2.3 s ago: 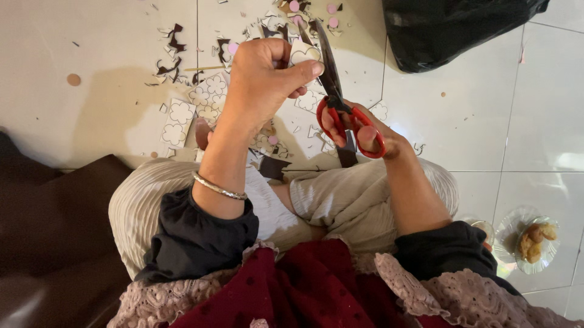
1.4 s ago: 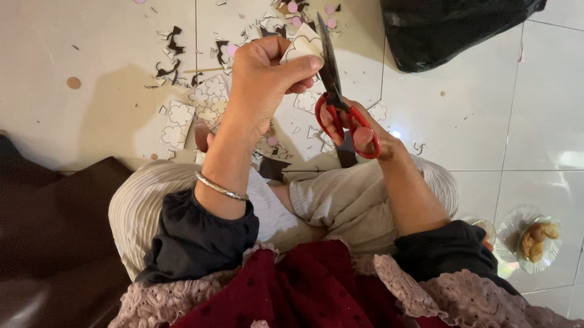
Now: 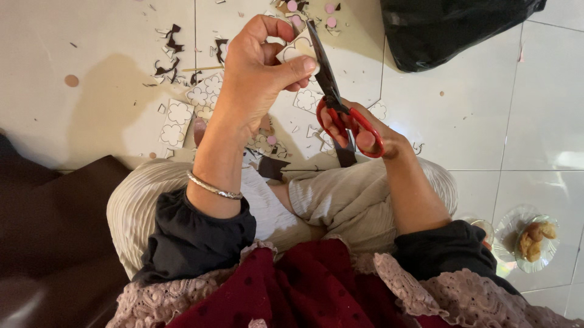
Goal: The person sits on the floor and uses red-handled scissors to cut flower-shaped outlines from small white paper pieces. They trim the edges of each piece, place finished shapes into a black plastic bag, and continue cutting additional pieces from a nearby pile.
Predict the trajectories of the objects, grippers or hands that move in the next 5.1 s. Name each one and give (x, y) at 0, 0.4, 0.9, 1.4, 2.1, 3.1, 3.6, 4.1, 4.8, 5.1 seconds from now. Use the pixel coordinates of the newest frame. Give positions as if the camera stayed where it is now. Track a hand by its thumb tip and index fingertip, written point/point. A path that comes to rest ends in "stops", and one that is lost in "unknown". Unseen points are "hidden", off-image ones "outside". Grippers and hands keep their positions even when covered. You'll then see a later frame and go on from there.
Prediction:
red-handled scissors: (333, 100) (331, 103) (332, 97) (330, 94) (333, 94) (343, 95) (345, 98) (346, 99) (342, 91) (338, 95)
white paper piece with flower shape: (299, 55) (299, 56) (311, 49) (312, 45) (319, 51) (319, 60) (318, 65) (317, 65) (297, 45) (289, 27)
left hand: (313, 61)/(293, 37) (312, 65)/(291, 39) (321, 54)/(310, 45) (319, 46)/(312, 52) (324, 52)/(319, 58) (324, 53)/(314, 64) (321, 60)/(315, 67) (320, 61)/(315, 67) (310, 46)/(309, 23) (304, 33)/(291, 2)
right hand: (375, 141)/(327, 124) (343, 118)/(323, 127) (360, 131)/(320, 124) (364, 136)/(317, 120) (366, 136)/(321, 119) (385, 135)/(334, 122) (395, 139)/(342, 124) (396, 135)/(348, 127) (366, 131)/(329, 110) (348, 138)/(331, 116)

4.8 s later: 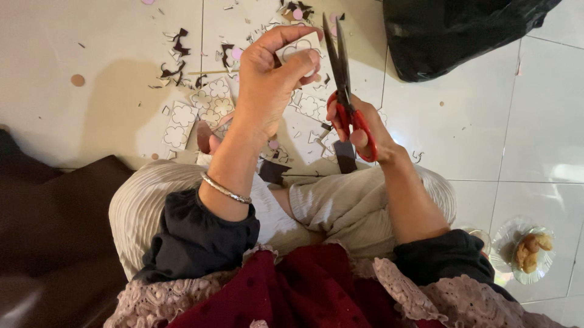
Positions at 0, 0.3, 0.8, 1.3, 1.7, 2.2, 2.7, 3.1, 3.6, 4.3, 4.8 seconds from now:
red-handled scissors: (345, 98) (340, 102) (342, 104) (343, 104) (345, 104) (356, 108) (364, 110) (349, 102) (345, 99) (344, 102) (343, 104)
white paper piece with flower shape: (302, 53) (296, 36) (304, 37) (308, 38) (306, 40) (309, 51) (308, 65) (303, 48) (328, 69) (324, 71) (319, 74)
left hand: (315, 54)/(315, 32) (310, 41)/(298, 12) (318, 45)/(304, 18) (321, 45)/(307, 21) (318, 46)/(306, 27) (322, 58)/(313, 37) (320, 76)/(316, 54) (314, 55)/(304, 32) (333, 81)/(331, 68) (331, 83)/(317, 62) (328, 83)/(312, 64)
right hand: (368, 139)/(330, 117) (350, 144)/(333, 123) (357, 148)/(335, 128) (350, 146)/(339, 129) (354, 145)/(345, 130) (367, 142)/(362, 129) (381, 147)/(365, 129) (370, 143)/(328, 104) (365, 139)/(319, 110) (379, 144)/(336, 127) (378, 142)/(337, 130)

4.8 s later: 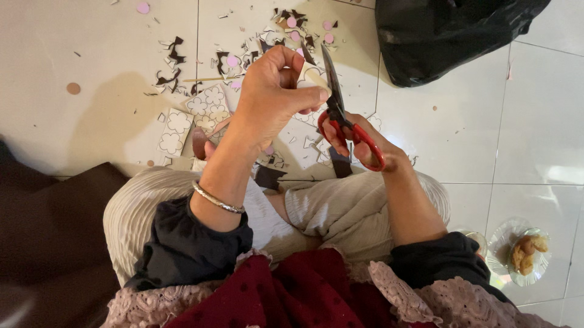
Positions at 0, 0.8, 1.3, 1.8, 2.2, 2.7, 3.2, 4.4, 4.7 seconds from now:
red-handled scissors: (337, 111) (338, 105) (340, 105) (341, 104) (347, 103) (354, 105) (349, 110) (335, 109) (336, 112)
white paper piece with flower shape: (313, 82) (326, 73) (328, 73) (329, 75) (326, 77) (325, 77) (318, 77) (313, 62) (310, 64)
left hand: (322, 91)/(306, 72) (329, 70)/(314, 80) (328, 72)/(313, 85) (326, 71)/(312, 83) (326, 72)/(319, 75) (328, 74)/(318, 76) (323, 78)/(313, 79) (324, 71)/(319, 77) (321, 75)/(315, 82)
right hand: (372, 148)/(331, 136) (365, 145)/(323, 126) (364, 144)/(325, 125) (371, 141)/(331, 128) (379, 139)/(343, 129) (389, 139)/(358, 130) (384, 141)/(346, 132) (361, 147)/(331, 133) (365, 146)/(337, 137)

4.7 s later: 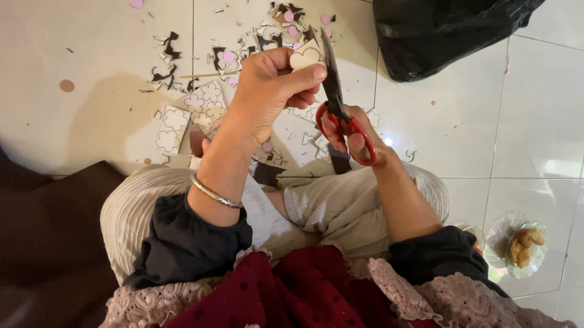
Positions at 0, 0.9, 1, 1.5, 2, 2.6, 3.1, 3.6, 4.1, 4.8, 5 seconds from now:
red-handled scissors: (335, 108) (333, 108) (333, 108) (363, 84) (383, 81) (327, 101) (328, 106) (354, 84) (344, 112) (346, 118) (347, 116)
white paper piece with flower shape: (308, 58) (304, 58) (304, 57) (317, 96) (330, 86) (286, 24) (291, 17) (322, 36) (327, 60) (331, 71) (336, 71)
left hand: (319, 69)/(313, 76) (316, 68)/(309, 71) (317, 65)/(309, 69) (311, 99)/(319, 94) (329, 92)/(326, 84) (284, 36)/(282, 18) (290, 29)/(283, 20) (331, 50)/(315, 9) (334, 73)/(318, 50) (340, 82)/(326, 60) (342, 85)/(328, 63)
right hand: (365, 141)/(336, 132) (362, 140)/(337, 138) (358, 136)/(335, 136) (326, 111)/(335, 98) (338, 94)/(352, 88) (320, 126)/(320, 122) (322, 136)/(319, 123) (366, 136)/(320, 97) (361, 155)/(320, 132) (349, 138)/(324, 132) (375, 173)/(318, 130)

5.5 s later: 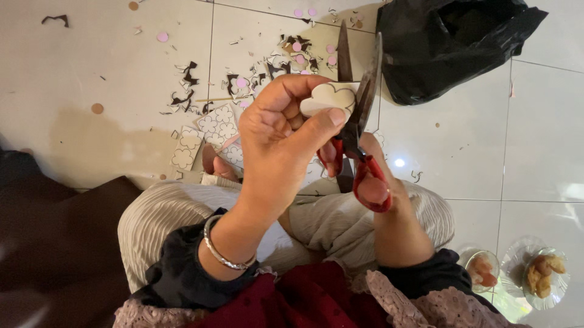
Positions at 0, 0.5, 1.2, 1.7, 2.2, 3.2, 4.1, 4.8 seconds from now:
red-handled scissors: (351, 138) (354, 136) (354, 136) (346, 133) (346, 131) (345, 129) stops
white paper piece with flower shape: (329, 101) (326, 98) (319, 98) (312, 91) (311, 92) (315, 91) (316, 86) (322, 88)
left hand: (337, 111)/(330, 88) (334, 106)/(325, 86) (327, 109)/(308, 77) (323, 101)/(306, 72) (323, 104)/(307, 75) (324, 99)/(306, 79) (315, 82)/(308, 76) (319, 86)/(310, 80)
right hand: (343, 144)/(332, 154) (372, 161)/(338, 143) (393, 191)/(338, 146) (398, 182)/(338, 151) (389, 180)/(329, 141) (402, 182)/(332, 131) (380, 169)/(336, 153) (384, 170)/(342, 158)

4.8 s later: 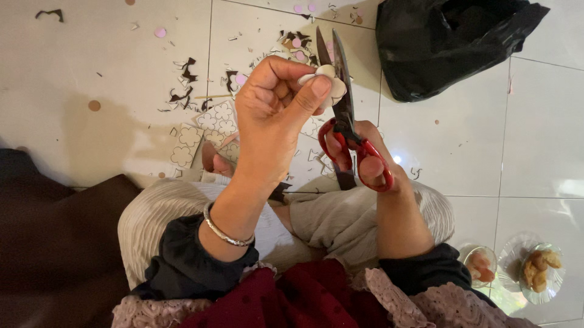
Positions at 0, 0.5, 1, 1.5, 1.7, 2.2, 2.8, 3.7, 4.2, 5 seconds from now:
red-handled scissors: (344, 123) (352, 127) (368, 97) (377, 99) (387, 96) (361, 95) (332, 122) (330, 121) (326, 120) (321, 109)
white paper piece with flower shape: (323, 85) (317, 88) (313, 77) (337, 104) (344, 96) (311, 68) (291, 41) (275, 33) (285, 36) (279, 23)
left hand: (320, 83)/(311, 76) (317, 83)/(309, 77) (298, 69)/(305, 61) (325, 97)/(330, 84) (324, 88)/(329, 86) (299, 72)/(301, 52) (283, 55)/(276, 30) (264, 45)/(258, 33) (272, 47)/(269, 37) (267, 37)/(264, 24)
right hand: (386, 168)/(343, 156) (400, 164)/(353, 160) (379, 133)/(339, 115) (345, 118)/(341, 115) (351, 109)/(354, 120) (350, 109)/(339, 111) (324, 140)/(329, 148) (323, 144)/(328, 146) (317, 143)/(325, 146) (317, 122)/(326, 140)

